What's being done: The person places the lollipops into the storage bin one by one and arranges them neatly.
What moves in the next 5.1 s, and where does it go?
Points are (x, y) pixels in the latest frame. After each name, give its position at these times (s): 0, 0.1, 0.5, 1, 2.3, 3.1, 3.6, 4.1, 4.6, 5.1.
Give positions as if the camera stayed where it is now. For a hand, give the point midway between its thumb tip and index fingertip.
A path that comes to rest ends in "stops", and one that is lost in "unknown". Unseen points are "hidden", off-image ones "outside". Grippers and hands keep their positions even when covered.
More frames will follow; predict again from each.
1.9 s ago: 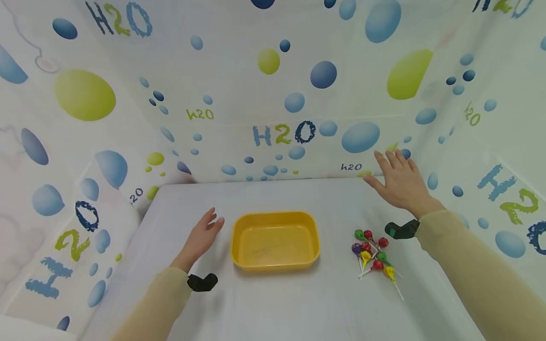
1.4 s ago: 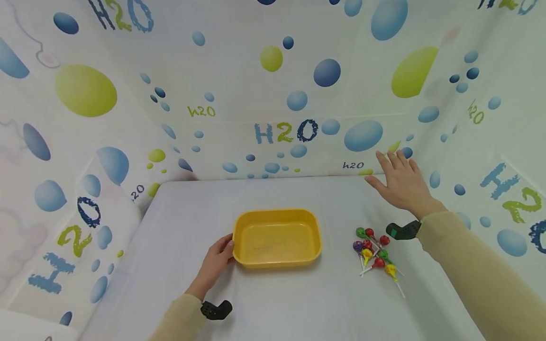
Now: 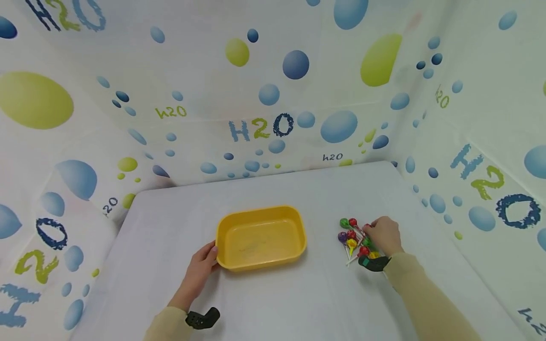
red lollipop: (368, 229) (368, 229) (370, 228) (371, 225) (304, 207) (242, 234) (232, 241) stops
right hand: (361, 229) (361, 230) (360, 229) (363, 225) (298, 204) (234, 233) (225, 240) stops

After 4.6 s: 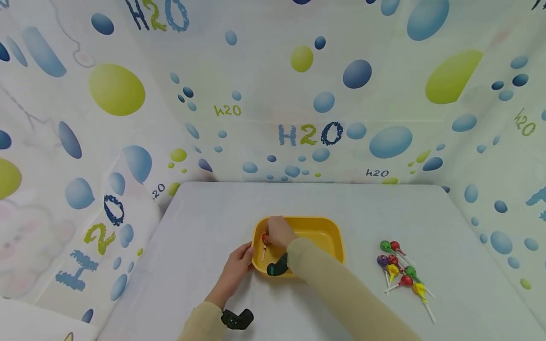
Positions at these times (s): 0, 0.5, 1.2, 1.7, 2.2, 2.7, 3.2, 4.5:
red lollipop: (395, 246) (395, 246) (395, 246) (395, 246) (395, 246) (395, 246) (396, 244) (330, 217)
right hand: (260, 241) (258, 239) (258, 236) (268, 233) (389, 216) (389, 238) (386, 243) (323, 216)

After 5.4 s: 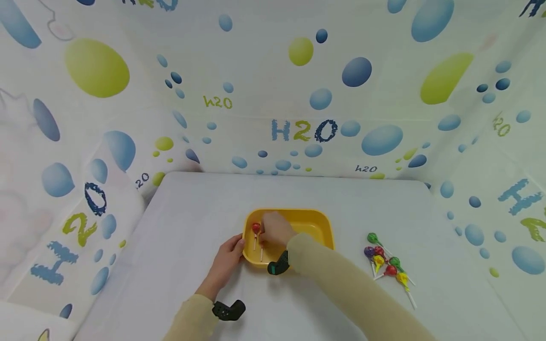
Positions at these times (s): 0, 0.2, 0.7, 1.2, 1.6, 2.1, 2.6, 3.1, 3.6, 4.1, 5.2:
green lollipop: (373, 239) (373, 239) (373, 239) (373, 239) (373, 239) (373, 239) (373, 239) (373, 239) (373, 234) (373, 228) (294, 220)
right hand: (255, 239) (253, 239) (254, 239) (253, 239) (253, 238) (280, 218) (379, 202) (366, 228) (365, 233) (365, 226) (288, 220)

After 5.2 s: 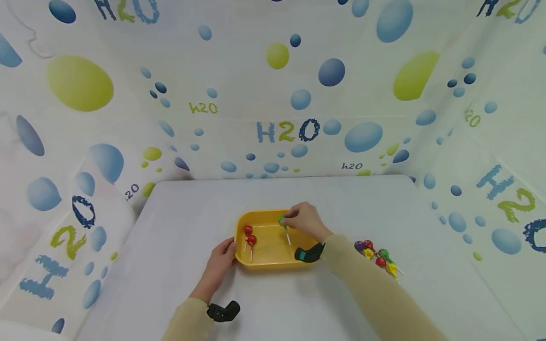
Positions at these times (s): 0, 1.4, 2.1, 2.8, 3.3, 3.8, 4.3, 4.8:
green lollipop: (283, 223) (258, 233) stops
right hand: (276, 222) (251, 230) (251, 231) (251, 232) (251, 232) (250, 227) (254, 221) (294, 211)

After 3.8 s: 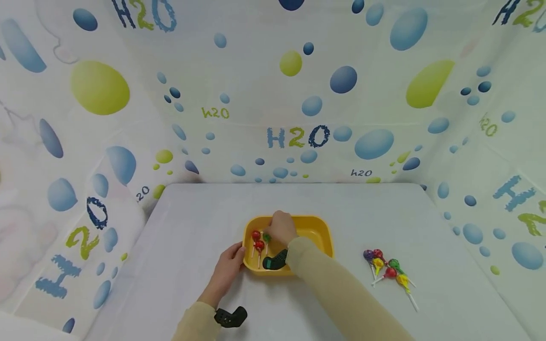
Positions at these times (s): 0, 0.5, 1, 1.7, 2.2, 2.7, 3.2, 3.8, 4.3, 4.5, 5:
green lollipop: (394, 264) (394, 264) (394, 264) (394, 264) (394, 264) (396, 262) (405, 240) (351, 220) (284, 235) (279, 240) (274, 249)
right hand: (259, 231) (263, 225) (304, 217) (402, 235) (387, 255) (386, 258) (398, 233) (346, 215) (277, 229) (271, 234) (266, 244)

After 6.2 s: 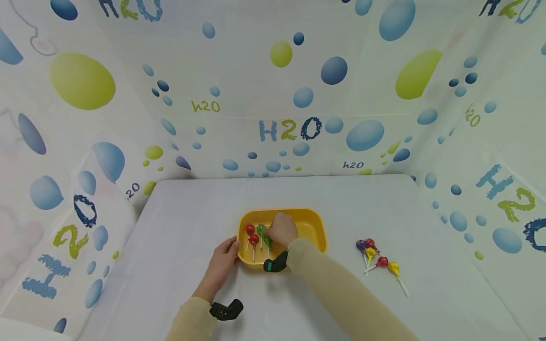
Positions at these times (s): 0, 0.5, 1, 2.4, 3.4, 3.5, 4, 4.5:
yellow lollipop: (394, 269) (394, 269) (394, 269) (394, 264) (379, 222) (369, 219) (321, 212) (282, 222)
right hand: (261, 236) (261, 236) (274, 221) (384, 261) (371, 218) (363, 215) (315, 208) (276, 219)

